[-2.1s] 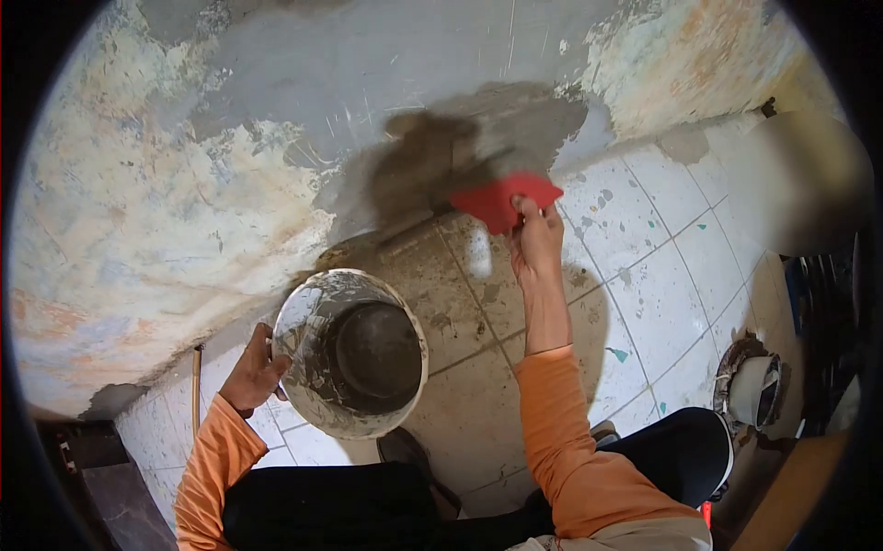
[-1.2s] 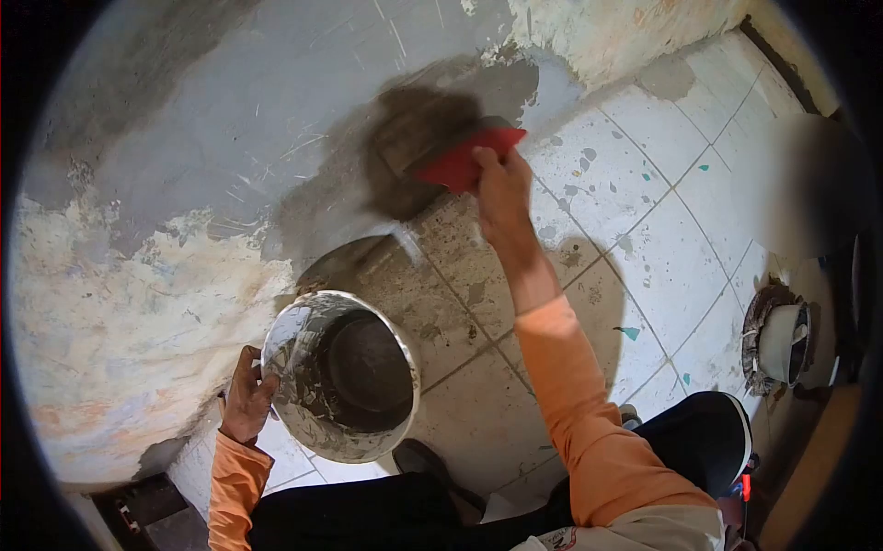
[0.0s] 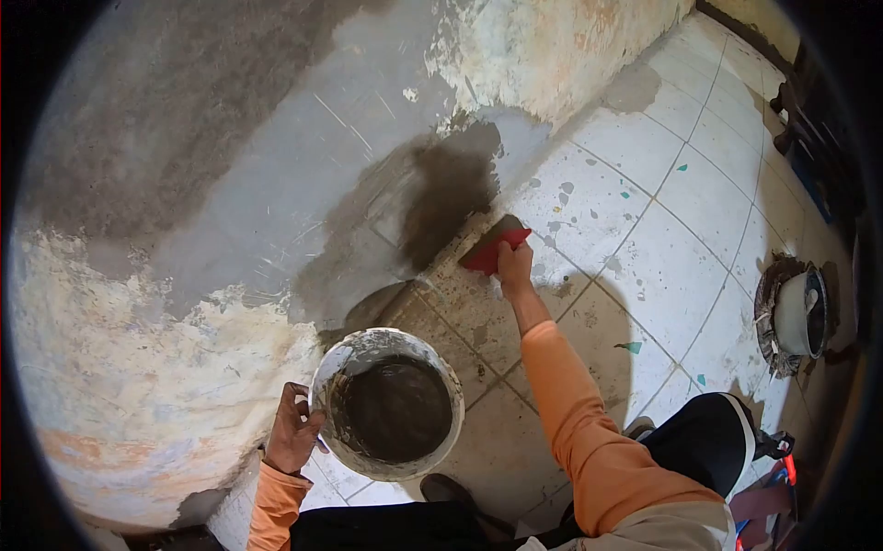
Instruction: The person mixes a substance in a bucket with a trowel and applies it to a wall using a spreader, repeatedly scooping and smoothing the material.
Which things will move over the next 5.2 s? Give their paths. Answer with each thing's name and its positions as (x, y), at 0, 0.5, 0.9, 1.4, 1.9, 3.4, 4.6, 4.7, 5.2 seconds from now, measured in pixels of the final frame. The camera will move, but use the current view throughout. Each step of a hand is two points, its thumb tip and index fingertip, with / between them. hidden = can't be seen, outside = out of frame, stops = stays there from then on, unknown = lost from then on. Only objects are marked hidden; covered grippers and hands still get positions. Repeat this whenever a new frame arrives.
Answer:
white bucket of mortar: (386, 404) (384, 401) (401, 394) (434, 394) (435, 396) (378, 405) (382, 401) (384, 401) (391, 406)
red plastic spreader: (494, 245) (464, 206) (459, 254) (395, 356) (423, 387) (488, 218) (495, 203) (492, 196) (464, 129)
left hand: (322, 412)/(310, 396) (318, 409)/(308, 391) (338, 400)/(326, 383) (372, 396)/(353, 378) (376, 395)/(355, 382) (312, 407)/(306, 398) (314, 397)/(306, 390) (315, 399)/(307, 392) (322, 408)/(312, 396)
right hand: (501, 241)/(499, 234) (464, 200)/(463, 195) (475, 228)/(470, 218) (412, 376)/(409, 355) (423, 383)/(413, 373) (486, 215)/(493, 210) (495, 197)/(497, 189) (491, 191)/(492, 187) (462, 119)/(467, 116)

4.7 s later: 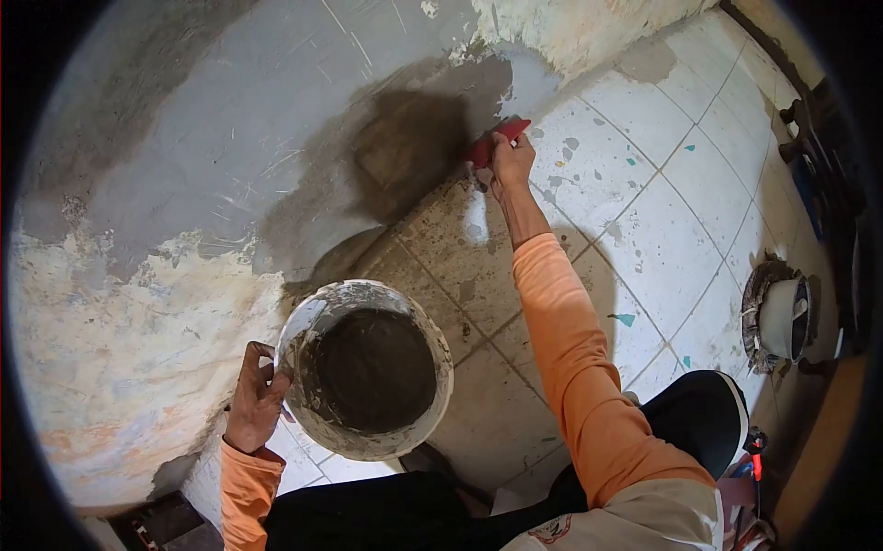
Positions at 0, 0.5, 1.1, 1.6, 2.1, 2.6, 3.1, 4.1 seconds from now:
white bucket of mortar: (364, 369) (374, 374) (359, 378) (355, 379) (360, 385) (361, 385) (347, 391) (365, 389)
red plastic spreader: (494, 141) (488, 57) (479, 186) (470, 170) (434, 138) (405, 176) (427, 217) (356, 221)
left hand: (285, 370)/(274, 359) (294, 379)/(281, 365) (283, 386)/(272, 372) (280, 385)/(272, 374) (287, 398)/(275, 380) (290, 405)/(277, 386) (283, 416)/(270, 399) (295, 420)/(280, 402)
right hand: (494, 134)/(496, 130) (489, 44)/(493, 43) (487, 185)/(490, 172) (467, 165)/(468, 160) (428, 132)/(433, 128) (412, 171)/(413, 159) (433, 217)/(434, 205) (370, 211)/(362, 189)

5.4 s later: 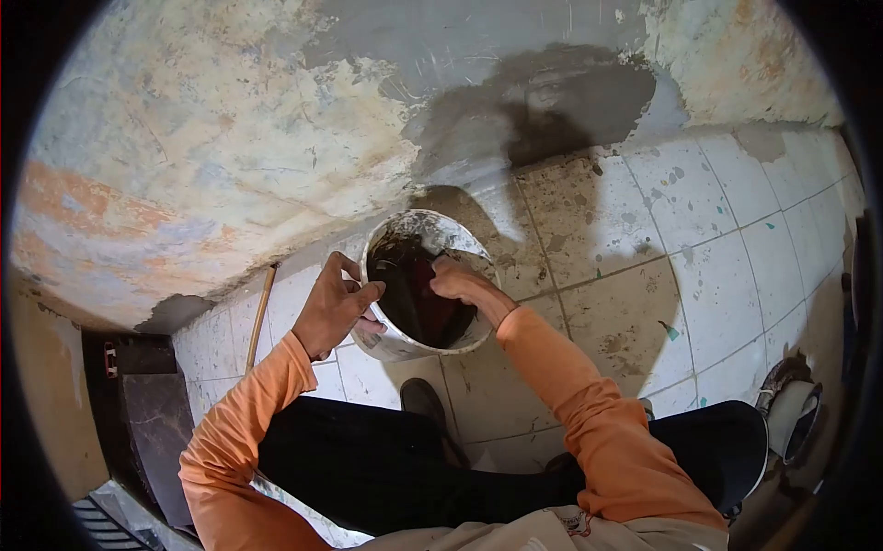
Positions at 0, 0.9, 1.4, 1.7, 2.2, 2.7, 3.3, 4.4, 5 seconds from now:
white bucket of mortar: (425, 285) (372, 301) (349, 323) stops
red plastic spreader: (429, 287) (411, 266) (493, 203) (484, 196) (472, 178) (442, 174) (473, 170) (500, 161) (521, 186)
left hand: (380, 286)/(358, 277) (316, 302)/(306, 297) (294, 338)/(289, 334) (271, 329)/(257, 300) (317, 316)/(302, 280) (309, 285)/(288, 241) (324, 255)/(296, 209) (328, 265)/(298, 212) (355, 254)/(324, 199)
right hand: (442, 285)/(437, 277) (430, 251)/(420, 240) (501, 209)/(509, 200) (489, 199)/(502, 193) (466, 172)/(482, 165) (438, 187)/(454, 173) (477, 150)/(498, 141) (495, 154)/(510, 146) (520, 187)/(528, 181)

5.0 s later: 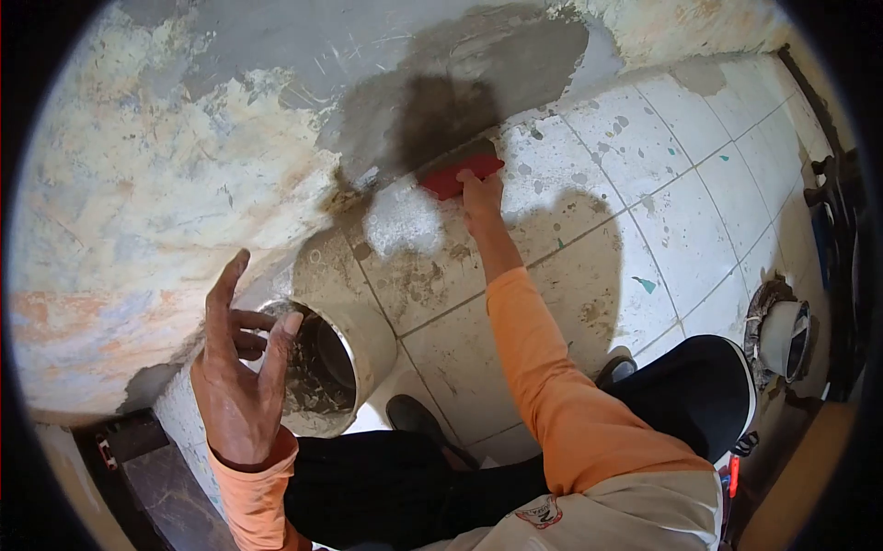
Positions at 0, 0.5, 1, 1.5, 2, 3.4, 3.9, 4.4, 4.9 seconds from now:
white bucket of mortar: (326, 364) (326, 364) (326, 364) (326, 364) (318, 361) (341, 344) (347, 347) (326, 342) (293, 347)
red plastic spreader: (459, 169) (435, 105) (441, 134) (463, 65) (344, 195) (315, 302) (371, 342) (344, 313) (355, 262)
left hand: (292, 318)/(239, 259) (291, 321)/(236, 262) (236, 311)/(199, 273) (241, 345)/(223, 329) (255, 357)/(248, 352) (293, 342)/(276, 329) (309, 335)/(288, 320) (276, 330)/(262, 325) (240, 362)/(228, 352)
right hand: (458, 171)/(465, 163) (427, 97)/(439, 89) (441, 135)/(441, 129) (456, 55)/(462, 48) (366, 191)/(358, 179) (323, 312)/(324, 311) (350, 327)/(352, 324) (345, 290)/(337, 285) (374, 237)/(363, 228)

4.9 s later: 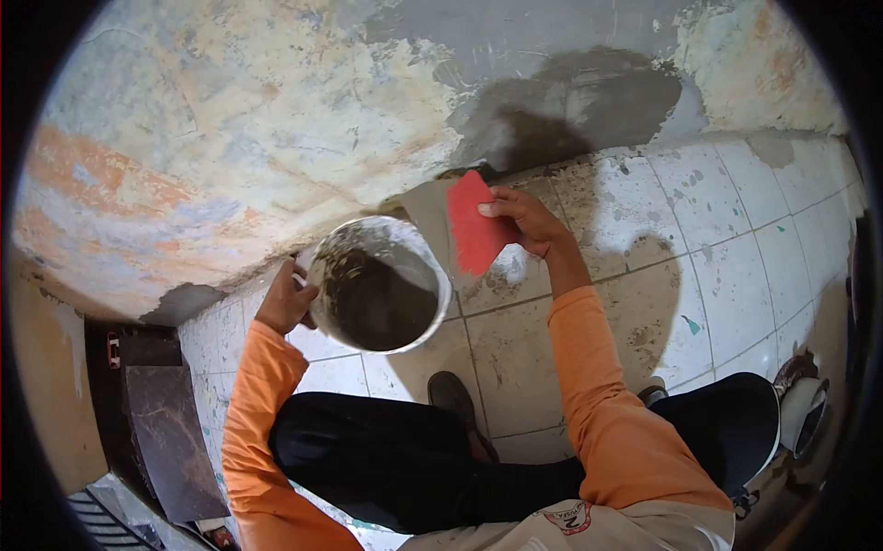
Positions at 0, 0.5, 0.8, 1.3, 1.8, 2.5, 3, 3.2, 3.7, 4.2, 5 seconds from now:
white bucket of mortar: (378, 284) (357, 298) (357, 298) (359, 295) (362, 288) (367, 287) (371, 282) (370, 283) (366, 285) (373, 280) (376, 277)
red plastic spreader: (461, 225) (489, 209) (467, 202) (443, 172) (493, 199) (454, 157) (488, 201) (491, 198) (475, 168) (496, 190) (489, 187)
left hand: (316, 286)/(305, 275) (300, 308)/(291, 299) (300, 307)/(292, 298) (300, 303)/(293, 295) (302, 295)/(294, 287) (303, 293)/(296, 287) (305, 286)/(298, 278) (305, 286)/(298, 280) (306, 289)/(299, 283) (305, 282)/(299, 275) (311, 278)/(304, 271)
right hand: (485, 207)/(474, 200) (500, 208)/(509, 204) (468, 206)/(489, 203) (427, 177)/(447, 171) (493, 203)/(507, 192) (439, 159)/(456, 151) (486, 206)/(497, 197) (492, 204)/(505, 196) (472, 163)/(485, 155) (500, 195)/(508, 184) (491, 191)/(498, 182)

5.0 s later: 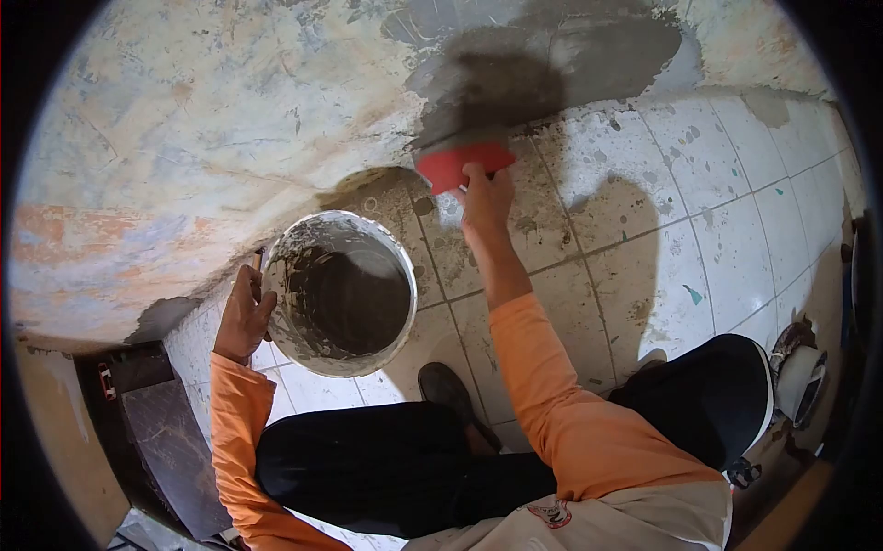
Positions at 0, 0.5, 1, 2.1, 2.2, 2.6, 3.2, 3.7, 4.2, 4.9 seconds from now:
white bucket of mortar: (339, 293) (332, 297) (339, 293) (346, 289) (344, 290) (351, 285) (340, 284) (364, 291) (376, 291) (349, 282)
red plastic spreader: (464, 158) (424, 140) (457, 177) (494, 159) (495, 150) (475, 109) (399, 192) (394, 255) (392, 291) (369, 268)
left hand: (271, 294)/(262, 286) (270, 302)/(263, 295) (272, 295)/(264, 288) (275, 291)/(267, 282) (274, 294)/(266, 286) (281, 289)/(273, 278) (266, 291)/(257, 279) (297, 290)/(289, 272) (316, 286)/(302, 268) (285, 279)/(273, 277)
right hand: (467, 163)/(474, 150) (416, 134)/(432, 124) (459, 182)/(460, 175) (499, 161)/(499, 155) (501, 145)/(503, 139) (471, 98)/(470, 97) (410, 183)/(404, 165) (347, 258)/(355, 261) (362, 287)/(361, 286) (373, 249)/(366, 232)

